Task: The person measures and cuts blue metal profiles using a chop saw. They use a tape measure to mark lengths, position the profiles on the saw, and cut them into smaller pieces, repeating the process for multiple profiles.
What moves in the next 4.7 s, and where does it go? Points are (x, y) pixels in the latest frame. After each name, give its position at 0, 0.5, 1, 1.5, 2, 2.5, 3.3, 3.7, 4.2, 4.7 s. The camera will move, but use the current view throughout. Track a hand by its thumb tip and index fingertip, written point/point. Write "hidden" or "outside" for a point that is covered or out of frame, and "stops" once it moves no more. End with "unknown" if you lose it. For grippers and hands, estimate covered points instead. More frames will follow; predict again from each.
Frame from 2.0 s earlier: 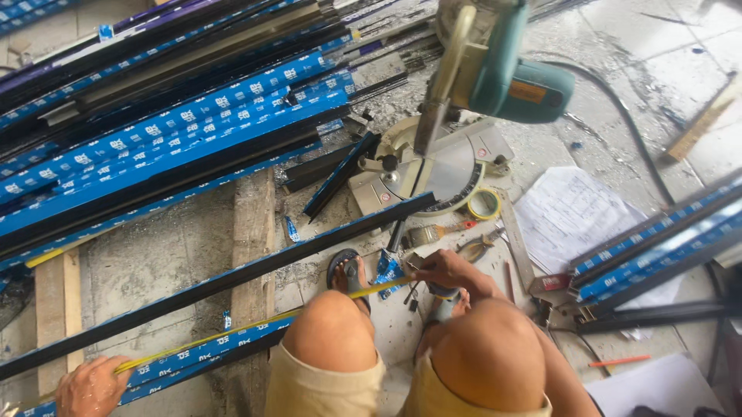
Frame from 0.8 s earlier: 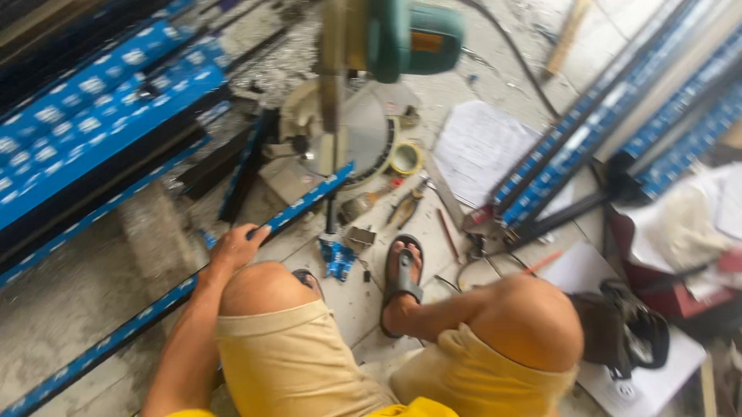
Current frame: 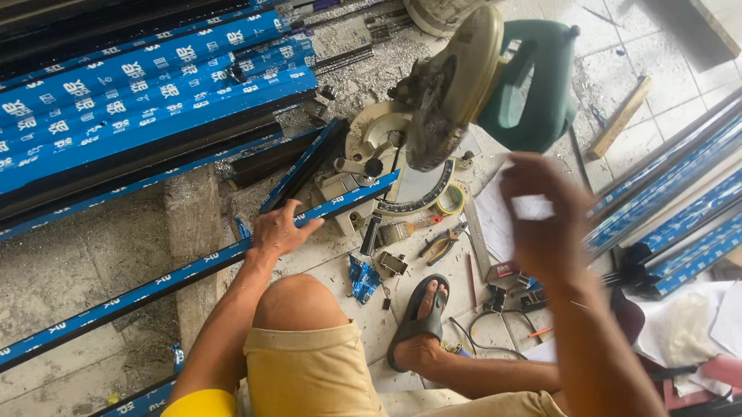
long blue and black metal profile: (203, 265) (196, 271) (201, 272) (210, 254) (216, 251) (227, 250) (238, 247) (235, 246) (236, 245) (230, 246)
chop saw head with green handle: (487, 87) (487, 87) (487, 87) (487, 87) (478, 104) (447, 140) (444, 140) (442, 138) stops
left hand: (320, 225)/(301, 211) (340, 223)/(321, 201) (342, 225)/(321, 200) (337, 207)/(321, 183) (348, 202)/(323, 188) (349, 200)/(326, 186) (351, 202)/(327, 187) (349, 201)/(326, 187) stops
right hand: (502, 191)/(500, 173) (373, 183)/(365, 181) (376, 176)/(372, 165) (401, 126)/(402, 113) (496, 142)/(566, 68) (438, 202)/(506, 178) (443, 207)/(504, 186) stops

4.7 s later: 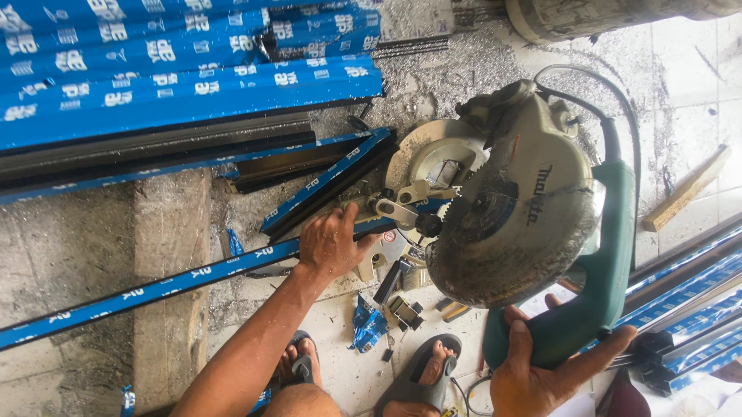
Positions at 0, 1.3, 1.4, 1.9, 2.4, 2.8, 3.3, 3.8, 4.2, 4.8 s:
long blue and black metal profile: (220, 270) (245, 270) (200, 283) (182, 298) (183, 294) (187, 294) (188, 294) (185, 293) (195, 284) (196, 278)
chop saw head with green handle: (539, 220) (718, 242) (718, 242) (718, 242) (718, 242) (718, 242) (718, 242) (718, 242) (679, 222) (572, 232)
left hand: (382, 241)/(355, 213) (380, 243)/(348, 214) (378, 244)/(349, 217) (383, 248)/(359, 229) (384, 248)/(358, 228) (383, 247)/(357, 227) (382, 247)/(357, 227) (381, 247)/(353, 223) (382, 244)/(352, 208) (382, 243)/(358, 212)
right hand: (523, 322)/(632, 343) (571, 328)/(601, 303) (474, 304)/(457, 277) (433, 253)/(429, 222) (426, 252)/(434, 232) (426, 243)/(430, 224) (414, 234)/(434, 230) (413, 239)/(439, 228) outside (586, 332)/(719, 315)

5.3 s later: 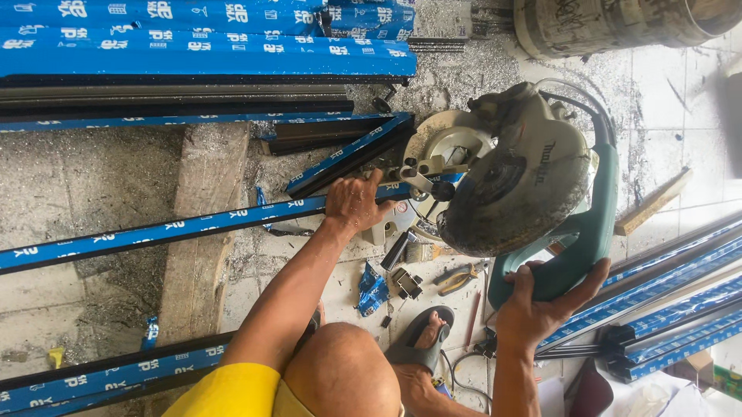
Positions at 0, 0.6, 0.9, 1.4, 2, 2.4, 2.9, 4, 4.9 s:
long blue and black metal profile: (226, 220) (224, 220) (223, 220) (222, 220) (223, 218) (220, 220) (216, 220) (214, 221) (288, 217)
chop saw head with green handle: (533, 191) (531, 192) (531, 191) (530, 192) (529, 191) (527, 192) (520, 190) (515, 193) (585, 219)
right hand: (526, 278)/(608, 267) (519, 278)/(602, 269) (518, 279)/(598, 271) (518, 279)/(597, 273) (514, 278)/(593, 273) (512, 280)/(586, 275) (502, 279)/(572, 278) (487, 277)/(547, 279) (546, 265)/(628, 263)

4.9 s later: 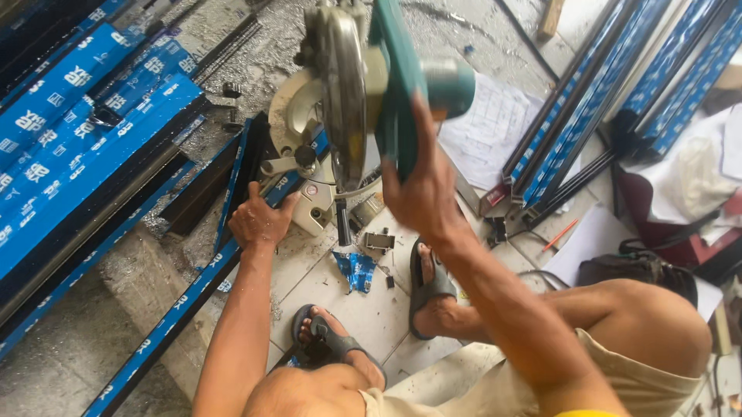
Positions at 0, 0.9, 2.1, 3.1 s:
long blue and black metal profile: (209, 281) (201, 290) (243, 235) (225, 334)
chop saw head with green handle: (383, 93) (392, 31) stops
left hand: (296, 198)/(259, 194) (284, 199)/(256, 204) (282, 214)/(261, 235) (306, 276)/(299, 245)
right hand: (384, 158)/(421, 103) (411, 36)/(400, 57) (307, 256)/(307, 262) (554, 250)/(486, 279)

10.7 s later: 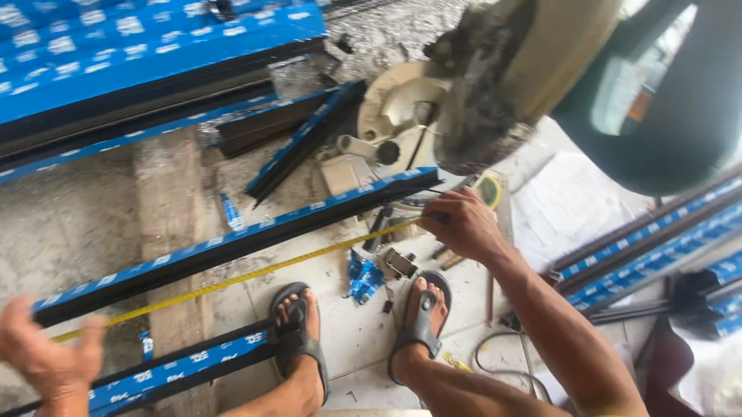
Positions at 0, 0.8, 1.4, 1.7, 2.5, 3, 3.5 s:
long blue and black metal profile: (226, 247) (226, 242) (230, 239) (228, 239) (218, 259) (218, 259) (239, 274)
tape measure with yellow blade: (438, 215) (480, 165) (476, 173) (477, 173) (444, 273) (450, 284) hidden
left hand: (139, 324)/(70, 285) (177, 286)/(171, 258) (173, 287)/(168, 255) (172, 288)/(168, 255) (47, 376)/(47, 353) (262, 292)/(247, 255) (290, 270)/(263, 278)
right hand: (418, 226)/(425, 226) (461, 174)/(470, 170) (467, 175)/(471, 175) (473, 178)/(470, 178) (424, 272)/(434, 275) (424, 271)/(434, 282) (450, 277)/(466, 268)

